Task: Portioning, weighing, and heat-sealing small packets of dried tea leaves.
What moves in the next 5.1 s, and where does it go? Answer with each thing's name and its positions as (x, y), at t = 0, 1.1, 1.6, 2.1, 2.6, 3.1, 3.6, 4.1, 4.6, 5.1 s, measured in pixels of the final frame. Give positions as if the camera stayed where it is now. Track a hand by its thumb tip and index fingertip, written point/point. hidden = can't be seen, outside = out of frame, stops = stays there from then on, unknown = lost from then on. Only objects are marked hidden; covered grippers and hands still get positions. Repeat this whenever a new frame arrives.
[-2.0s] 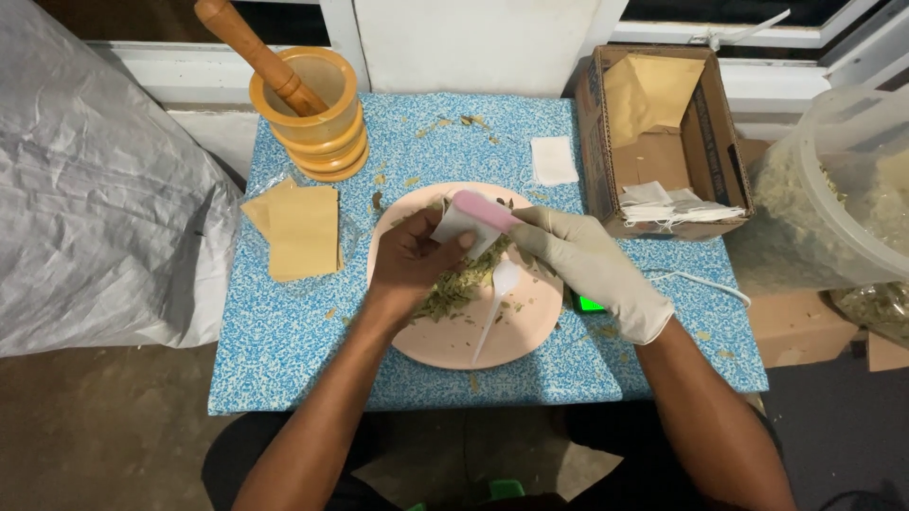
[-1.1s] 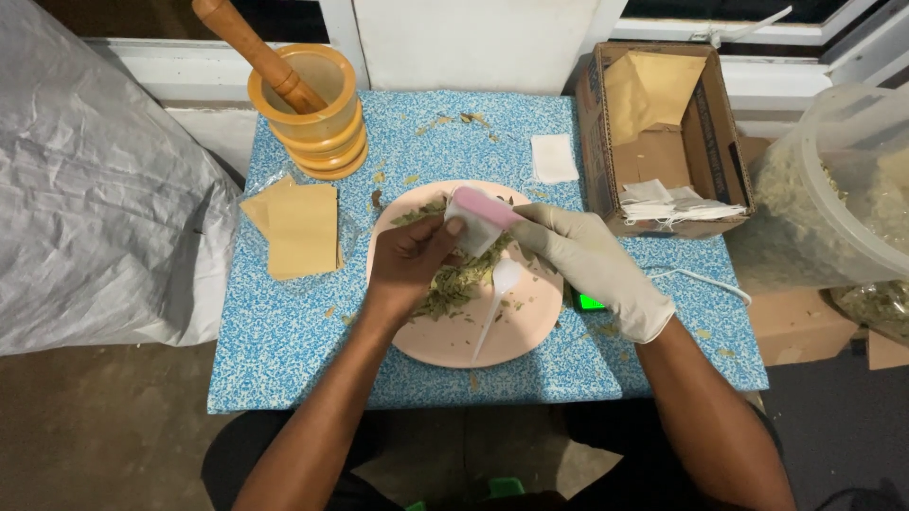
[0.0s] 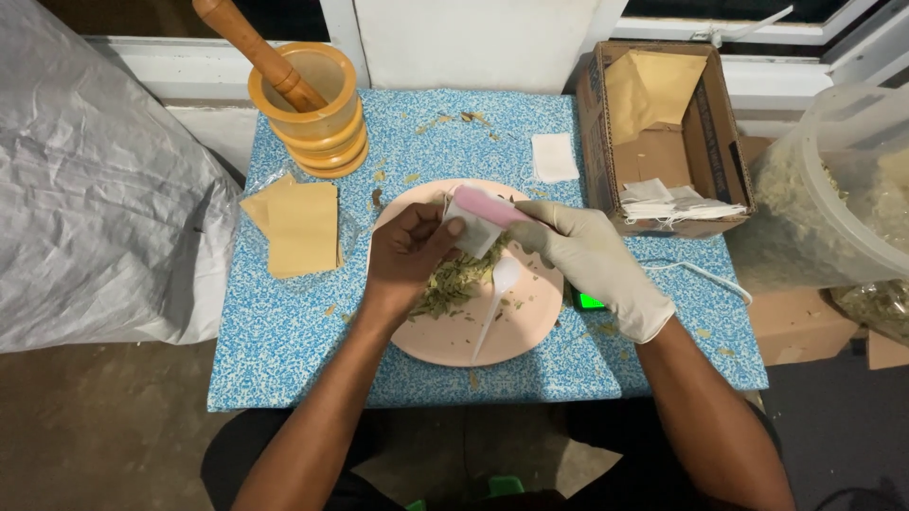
right hand: (512, 228)/(508, 212) (509, 230)/(515, 200) (507, 232)/(515, 200) (508, 228)/(513, 196) (505, 231)/(510, 198) (500, 229)/(509, 193) (501, 228)/(511, 195) (505, 230)/(515, 201) stops

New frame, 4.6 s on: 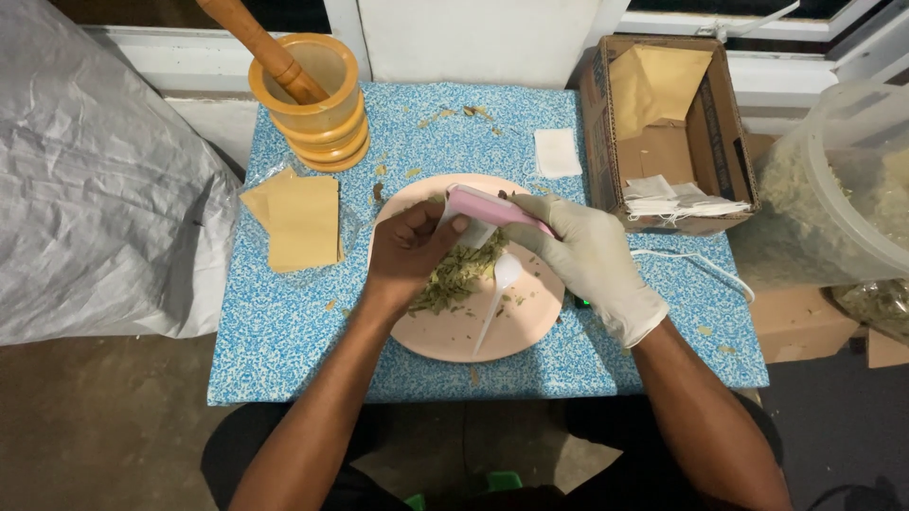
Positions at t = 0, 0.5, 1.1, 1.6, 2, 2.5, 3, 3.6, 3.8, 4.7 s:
pink heat sealer: (504, 210) (505, 211) (506, 212) (518, 205) (558, 199) (643, 224) (670, 260) (662, 276) (661, 277) (664, 285)
left hand: (461, 213)/(467, 214) (458, 217)/(461, 220) (456, 214)/(462, 221) (451, 213)/(457, 217) (450, 207)/(457, 210) (451, 213)/(456, 219) (451, 214)/(456, 212) (452, 215)/(457, 213) (454, 216)/(457, 218) (467, 231)/(462, 249)
right hand: (510, 223)/(515, 198) (508, 225)/(517, 199) (508, 226)/(515, 197) (519, 223)/(518, 186) (559, 222)/(561, 186) (639, 249)/(645, 206) (661, 277)/(679, 256) (653, 295)/(677, 267) (651, 294)/(677, 265) (598, 261)/(584, 234)

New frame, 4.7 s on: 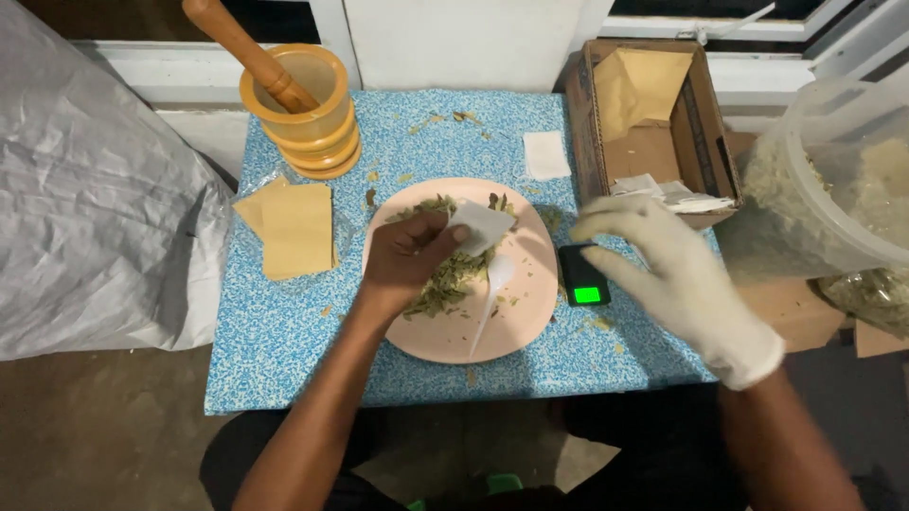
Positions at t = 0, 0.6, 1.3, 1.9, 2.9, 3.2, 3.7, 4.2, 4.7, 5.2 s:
filled white tea bag: (481, 227) (471, 244) (477, 230) (473, 232) (477, 225) (470, 230) (473, 234) (473, 236) (495, 219) (659, 124)
left hand: (461, 233)/(455, 251) (473, 245)/(478, 245) (468, 236)/(475, 223) (462, 228)/(473, 218) (460, 227)/(467, 222) (459, 225)/(464, 222) (457, 227)/(460, 223) (457, 228)/(460, 221) (452, 220)/(461, 212) (447, 221)/(456, 214)
right hand: (589, 258)/(574, 232) (475, 243)/(463, 237) (479, 236)/(477, 217) (483, 224)/(484, 212) (470, 231)/(457, 199) (467, 228)/(465, 211) (484, 228)/(489, 218) (485, 229)/(487, 217) (520, 216)/(507, 205) (675, 122)/(661, 119)

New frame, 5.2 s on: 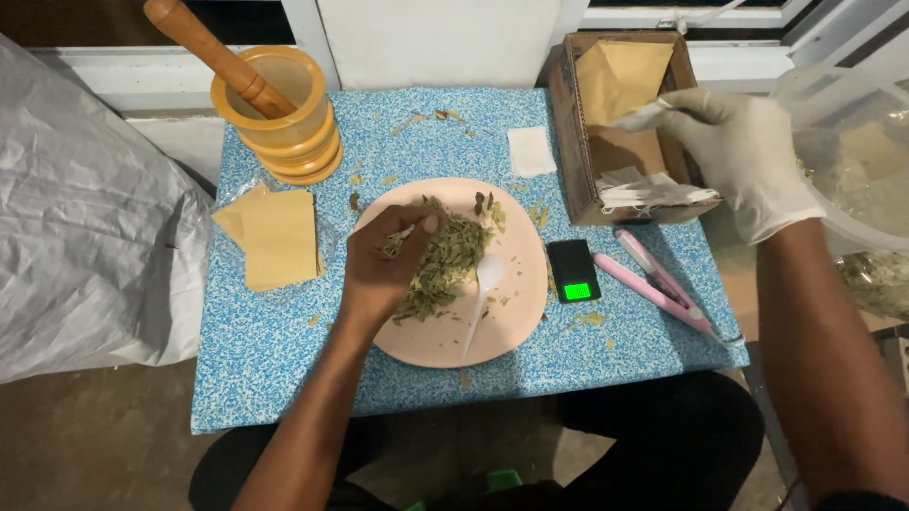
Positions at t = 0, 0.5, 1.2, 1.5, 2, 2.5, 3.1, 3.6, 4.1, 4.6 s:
filled white tea bag: (642, 116) (655, 176) hidden hidden hidden hidden hidden hidden hidden hidden
empty white tea bag: (531, 150) (531, 150) (531, 150) (531, 150) (531, 150) (531, 150) (531, 150) (521, 151) (519, 149) (523, 131)
left hand: (431, 224)/(441, 216) (428, 224)/(437, 216) (427, 224)/(436, 217) (422, 222)/(433, 222) (401, 217)/(414, 211) (396, 237)/(417, 217) (398, 239)/(415, 218) (400, 239)/(416, 219) stops
right hand: (658, 114)/(643, 111) (661, 170)/(655, 177) (660, 175)/(699, 219) (660, 169)/(725, 215) (669, 147)/(684, 188) (544, 165)/(541, 163) (551, 144)/(546, 152) (542, 154)/(552, 155) (537, 170)/(543, 152) (549, 149)/(553, 133)

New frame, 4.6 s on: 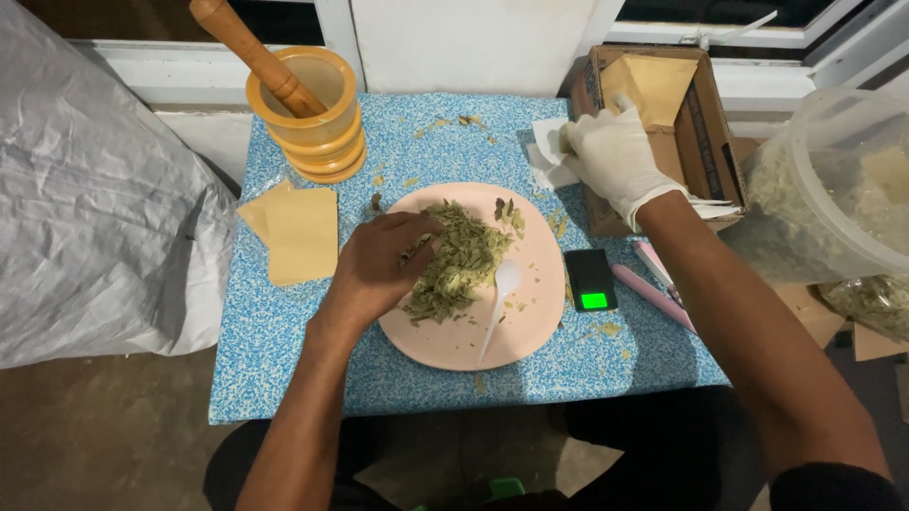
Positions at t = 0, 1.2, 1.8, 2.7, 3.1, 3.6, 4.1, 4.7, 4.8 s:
empty white tea bag: (551, 141) (487, 242) (483, 252) (487, 247) (488, 247) (481, 250) (474, 252) (435, 228) (437, 228)
left hand: (432, 240)/(444, 223) (481, 261)/(475, 206) (467, 242)/(470, 229) (466, 233)/(466, 229) (493, 268)/(475, 221) (488, 263)/(472, 227) (480, 263)/(469, 228) (450, 236)/(430, 199) (447, 236)/(427, 198)
right hand: (570, 159)/(575, 143) (498, 242)/(494, 238) (509, 224)/(493, 219) (493, 250)/(492, 236) (502, 239)/(493, 230) (510, 245)/(488, 239) (493, 257)/(488, 237) (501, 296)/(495, 309) (500, 291)/(491, 304)

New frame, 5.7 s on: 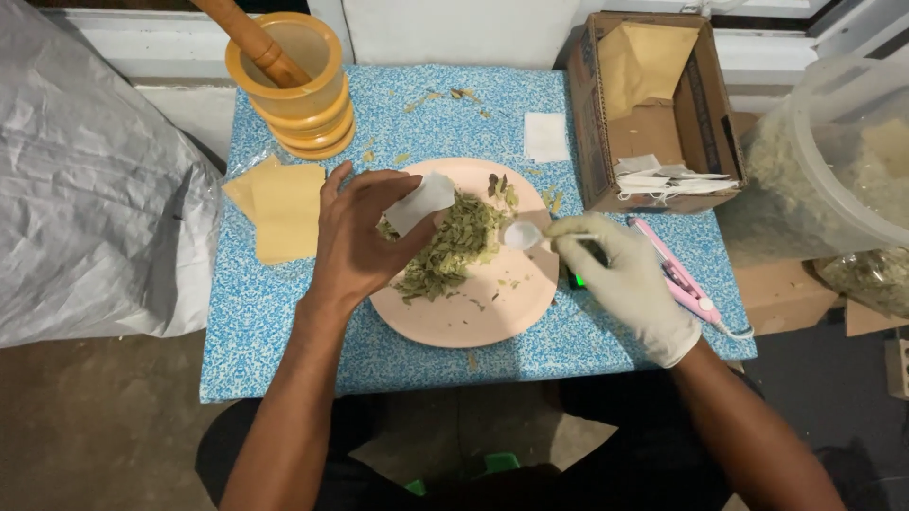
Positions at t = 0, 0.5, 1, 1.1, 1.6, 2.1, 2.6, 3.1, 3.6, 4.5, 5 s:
empty white tea bag: (420, 202) (416, 205) (407, 204) stops
white plastic spoon: (544, 237) (552, 230) (501, 245) (499, 254) (501, 263) (482, 260) (479, 260) (479, 256) (515, 232) (548, 206) (505, 299)
left hand: (440, 215)/(420, 180) (437, 220)/(419, 184) (426, 218)/(408, 182) (425, 218)/(407, 181) (420, 217)/(404, 178) (422, 214)/(402, 177) stops
right hand: (555, 243)/(547, 230) (582, 229)/(563, 221) (527, 237)/(510, 233) (528, 250)/(512, 248) (541, 267)/(525, 257) (519, 260)/(504, 251) (514, 255)/(497, 245) (515, 254)/(498, 240) (553, 235)/(533, 218) (586, 209)/(570, 198) (542, 285)/(525, 284)

